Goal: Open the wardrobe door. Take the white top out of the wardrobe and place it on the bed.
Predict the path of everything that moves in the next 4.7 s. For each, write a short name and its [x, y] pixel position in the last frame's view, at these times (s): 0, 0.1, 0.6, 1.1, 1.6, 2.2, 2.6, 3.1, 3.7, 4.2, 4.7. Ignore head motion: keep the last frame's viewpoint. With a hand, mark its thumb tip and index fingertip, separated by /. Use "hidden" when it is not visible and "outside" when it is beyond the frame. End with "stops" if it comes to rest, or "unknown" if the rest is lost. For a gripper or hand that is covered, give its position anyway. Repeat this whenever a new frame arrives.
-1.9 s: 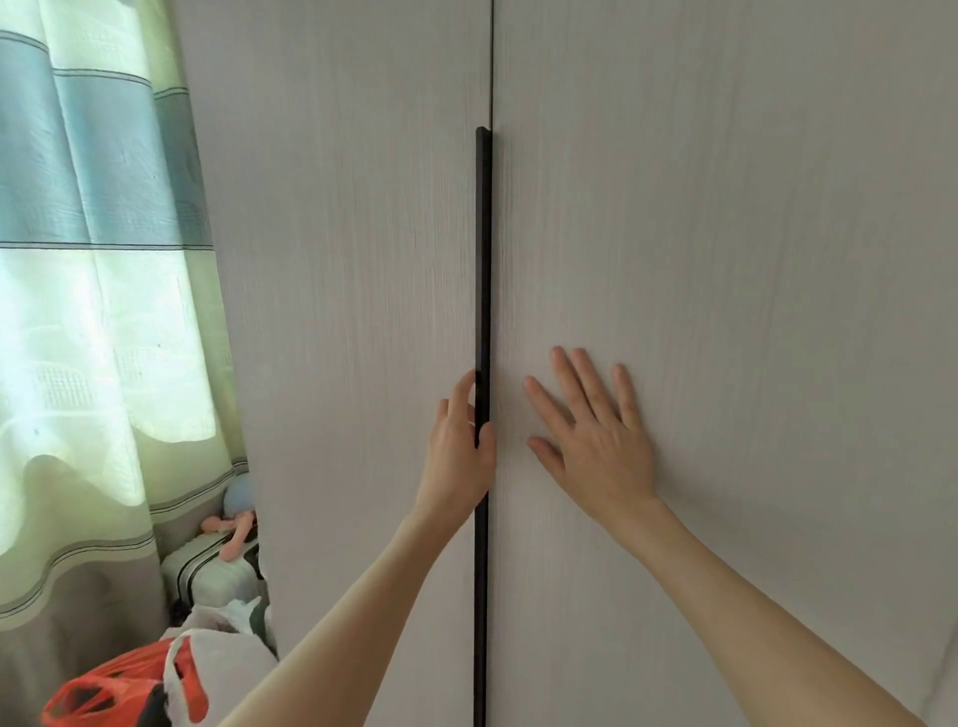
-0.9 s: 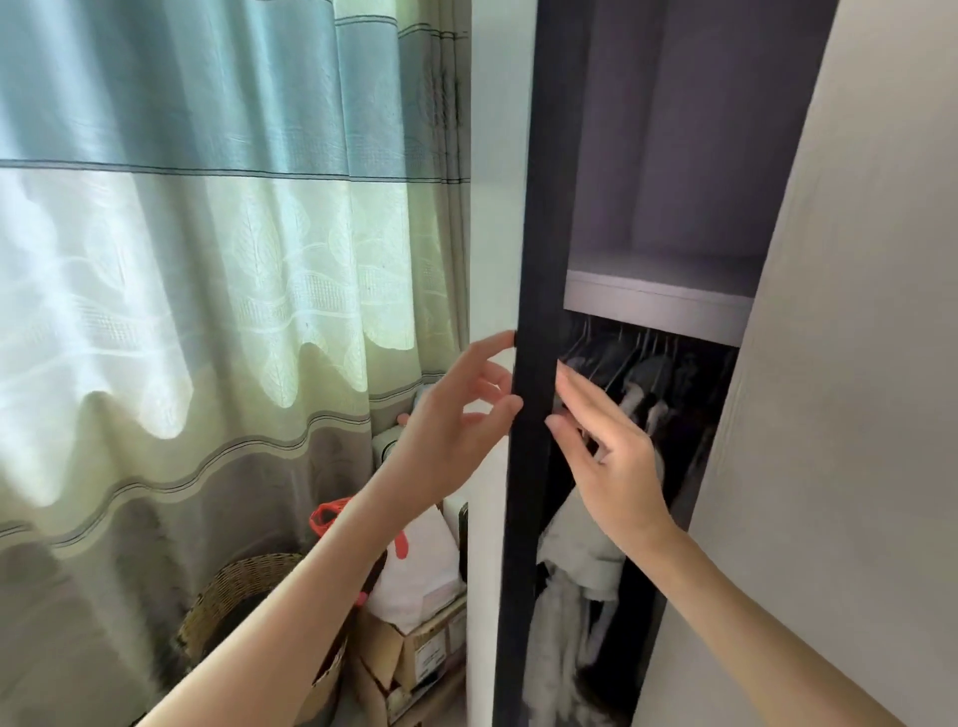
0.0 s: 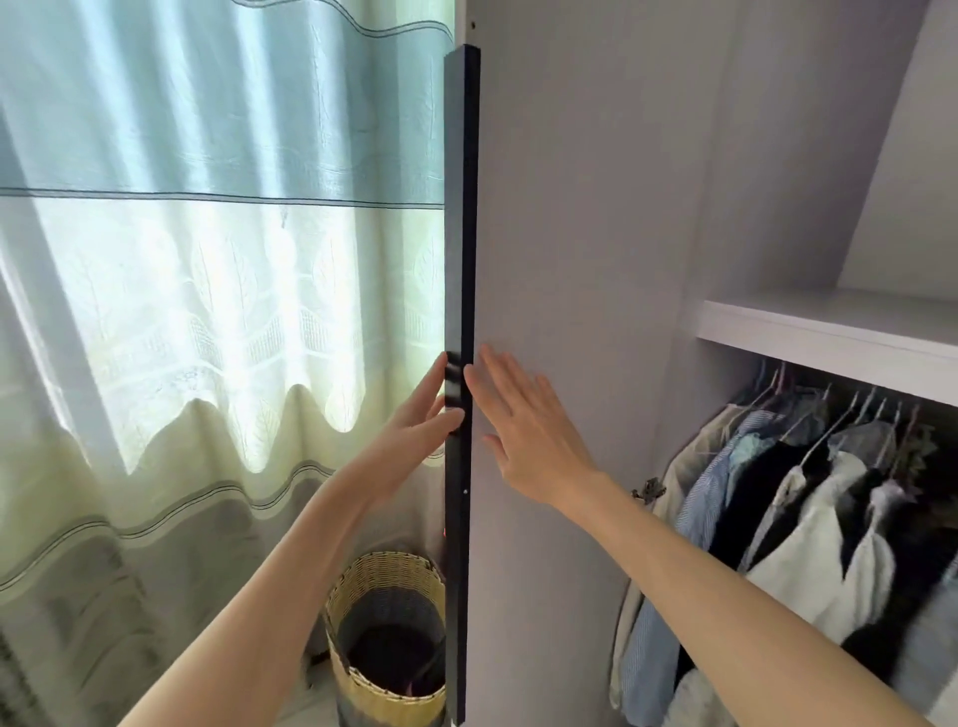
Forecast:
wardrobe door with long black handle: [576, 375] [570, 368] [539, 391] stops
left hand: [465, 409]/[452, 346] [461, 413]/[447, 352] [595, 470]/[599, 398] outside outside outside unknown
right hand: [487, 424]/[475, 356] [483, 423]/[466, 355] [652, 482]/[660, 417] outside outside outside unknown

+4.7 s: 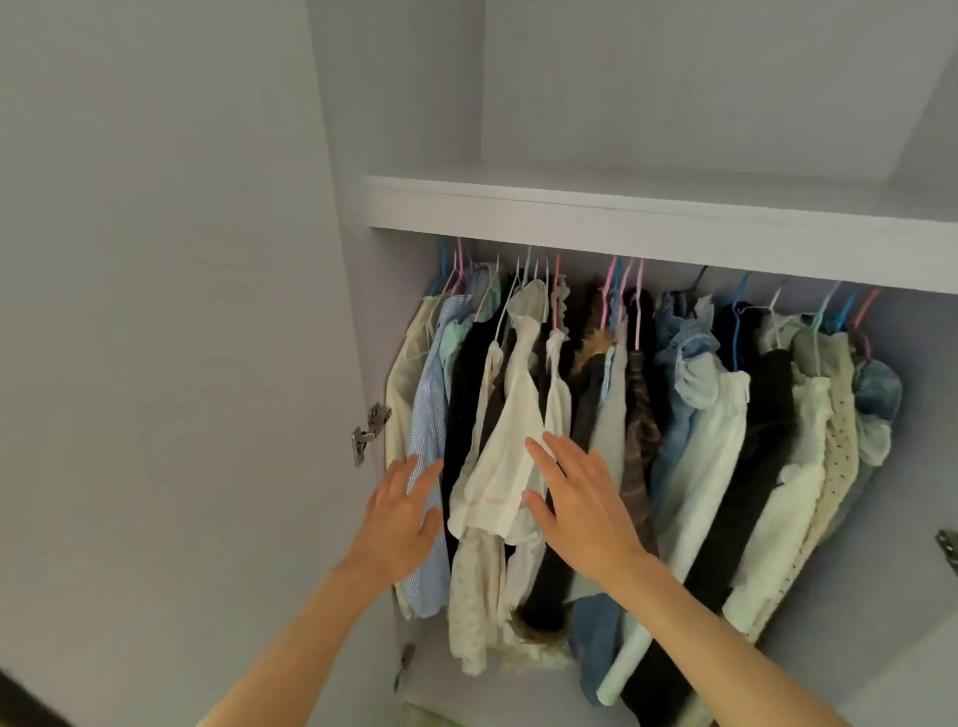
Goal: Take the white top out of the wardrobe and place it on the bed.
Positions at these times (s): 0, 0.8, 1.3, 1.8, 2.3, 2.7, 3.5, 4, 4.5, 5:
white long-sleeved top on blue hanger: [403, 427] [403, 427] [432, 400] [451, 408] [447, 388] [433, 398] [418, 453] [411, 495] [453, 623] [562, 672]
blue striped shirt on pink hanger: [430, 450] [430, 450] [449, 463] [492, 473] [479, 494] stops
left hand: [435, 499]/[432, 448] [423, 384]/[400, 350] [432, 363]/[423, 350] [450, 321]/[443, 326] [441, 292]/[438, 299] [422, 321]/[417, 324] [399, 385]/[397, 391] [397, 420]/[395, 424] [463, 543]/[458, 546] [398, 660]/[386, 619]
right hand: [525, 493]/[532, 455] [428, 340]/[419, 310] [465, 342]/[471, 349] [501, 345]/[503, 342] [496, 345]/[501, 344] [494, 348]/[499, 345] [472, 356]/[484, 347] [443, 374]/[443, 366] [442, 463]/[452, 483] [521, 572]/[532, 593]

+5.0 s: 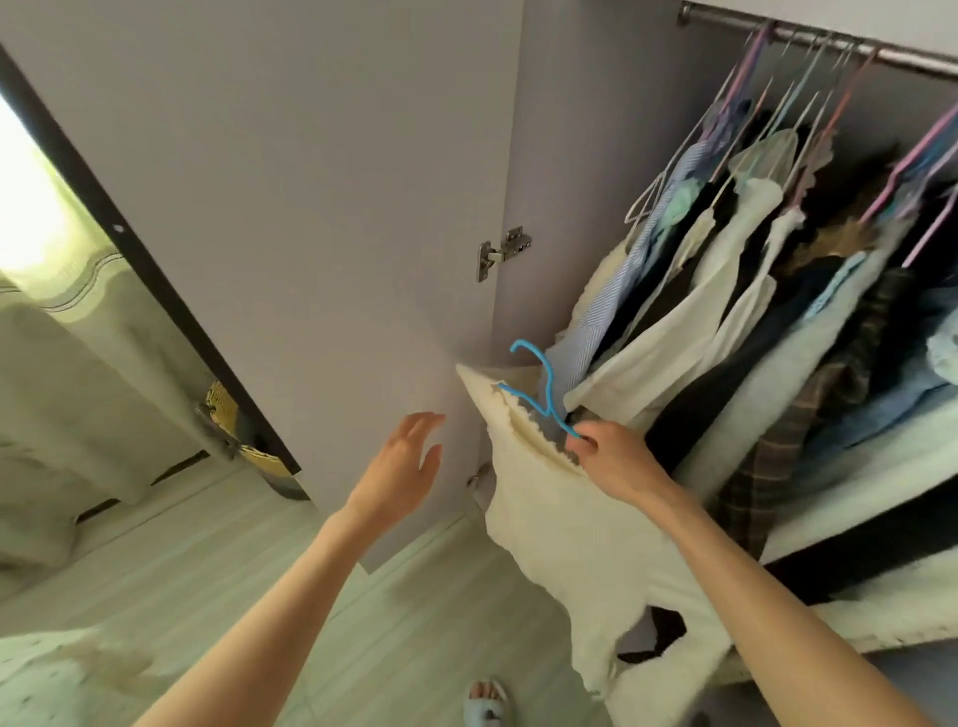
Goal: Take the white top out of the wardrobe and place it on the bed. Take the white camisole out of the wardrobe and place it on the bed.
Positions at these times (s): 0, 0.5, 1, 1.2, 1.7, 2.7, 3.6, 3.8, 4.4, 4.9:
white long-sleeved top on blue hanger: [584, 547] [434, 575] outside outside outside outside outside stops
left hand: [434, 442]/[440, 410] [280, 553]/[287, 551] outside outside unknown
right hand: [575, 440]/[575, 462] [434, 513]/[425, 517] [114, 639]/[106, 630] outside unknown

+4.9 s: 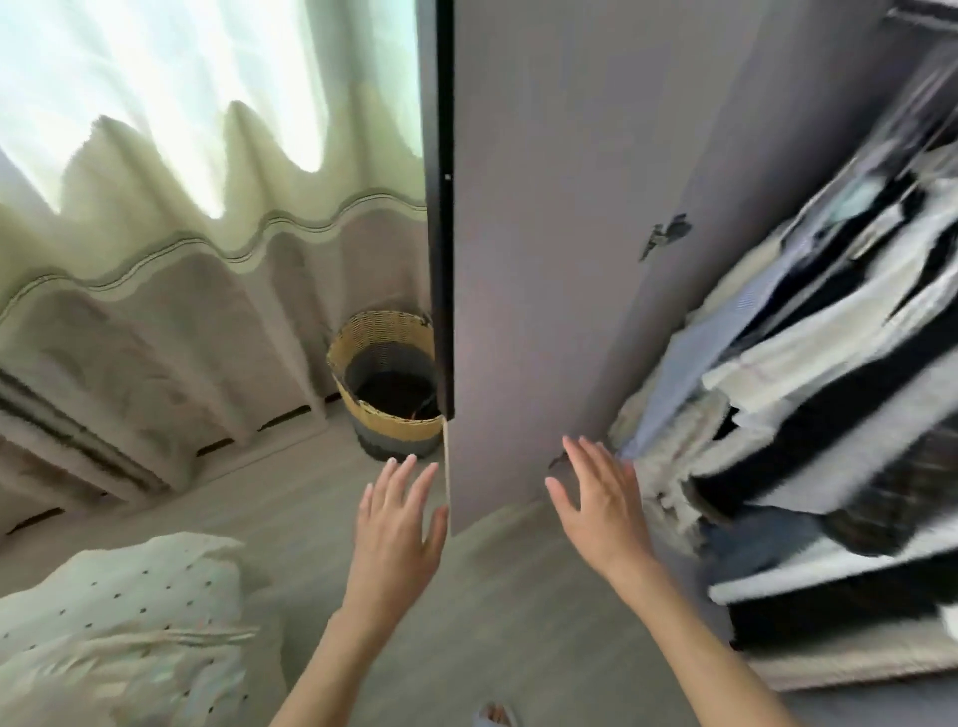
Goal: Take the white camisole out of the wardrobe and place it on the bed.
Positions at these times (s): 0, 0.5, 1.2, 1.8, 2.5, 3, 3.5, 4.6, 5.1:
white camisole on wire hanger: [726, 292] [726, 292] [726, 292] [739, 296] [720, 295] [684, 362] [661, 446] [450, 597] outside
left hand: [444, 506]/[433, 474] [660, 407]/[658, 383] [808, 179]/[808, 164] [848, 154]/[851, 164] [784, 173]/[784, 184] [736, 252]/[735, 263] [656, 347]/[661, 343] [298, 610]/[315, 643] outside
right hand: [548, 468]/[566, 431] [755, 404]/[766, 391] [873, 195]/[894, 182] [864, 207]/[871, 193] [863, 206]/[865, 196] [779, 174]/[768, 191] [740, 288]/[734, 324] [342, 436]/[349, 440] [165, 633]/[205, 617]

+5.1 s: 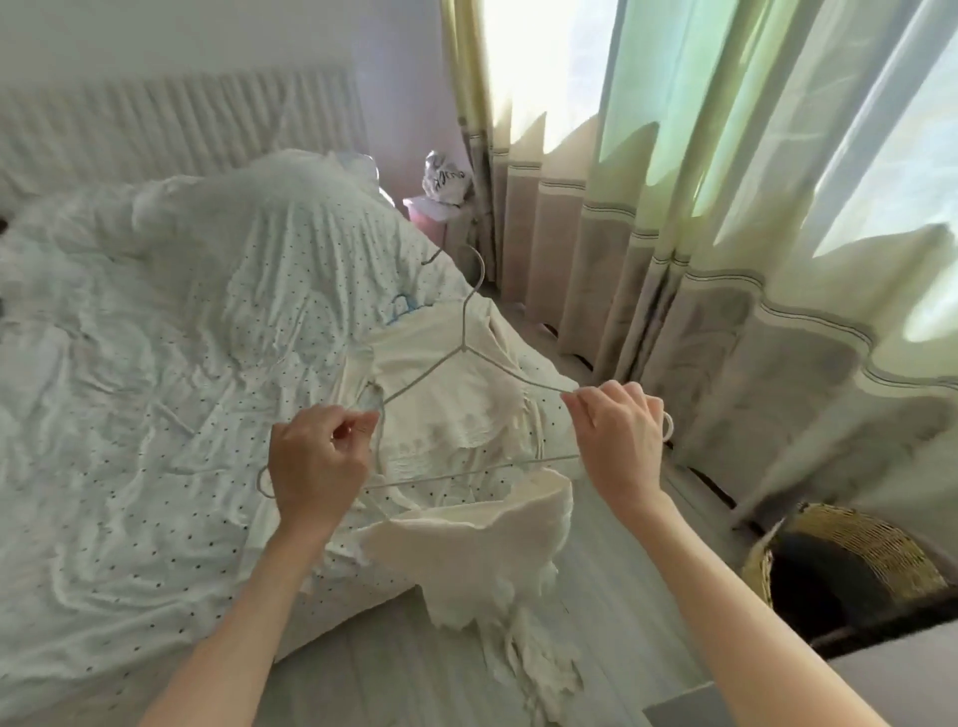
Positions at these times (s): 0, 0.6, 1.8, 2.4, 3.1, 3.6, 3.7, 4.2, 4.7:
white camisole on wire hanger: [479, 570] [222, 293] [314, 336] [336, 370] [321, 377] [321, 377] [321, 377] hidden hidden
left hand: [373, 409]/[367, 434] outside [259, 252]/[255, 267] [278, 307]/[280, 311] [310, 333]/[311, 328] [371, 327]/[379, 325] [392, 323]/[403, 328] [561, 451]/[592, 437] outside
right hand: [568, 395]/[574, 416] outside [341, 242]/[347, 251] [351, 300]/[354, 306] [358, 323]/[365, 307] [416, 347]/[440, 335] [439, 355]/[468, 349] [648, 528]/[715, 528] outside

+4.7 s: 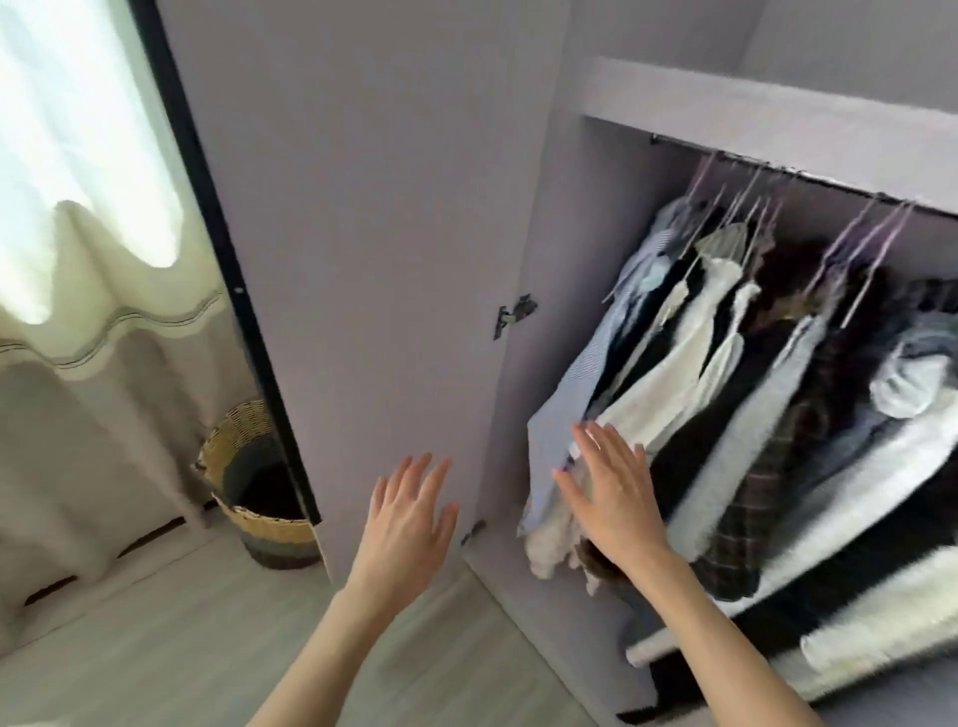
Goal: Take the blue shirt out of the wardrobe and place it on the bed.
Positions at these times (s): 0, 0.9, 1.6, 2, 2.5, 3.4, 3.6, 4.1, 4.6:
blue striped shirt on pink hanger: [576, 397] [563, 435] [544, 415] [540, 398] [521, 449] [597, 567] [626, 576] [499, 544] outside
left hand: [460, 496]/[448, 448] [627, 307]/[633, 283] [623, 265]/[619, 268] [610, 238]/[611, 242] [576, 297]/[573, 302] [556, 374]/[561, 360] [574, 411]/[560, 392] [425, 506]/[429, 509] outside
right hand: [555, 466]/[570, 425] [663, 297]/[674, 271] [665, 288]/[670, 280] [667, 280]/[666, 275] [601, 250]/[598, 260] [681, 408]/[667, 415] [675, 414]/[660, 424] [515, 446]/[498, 458] outside

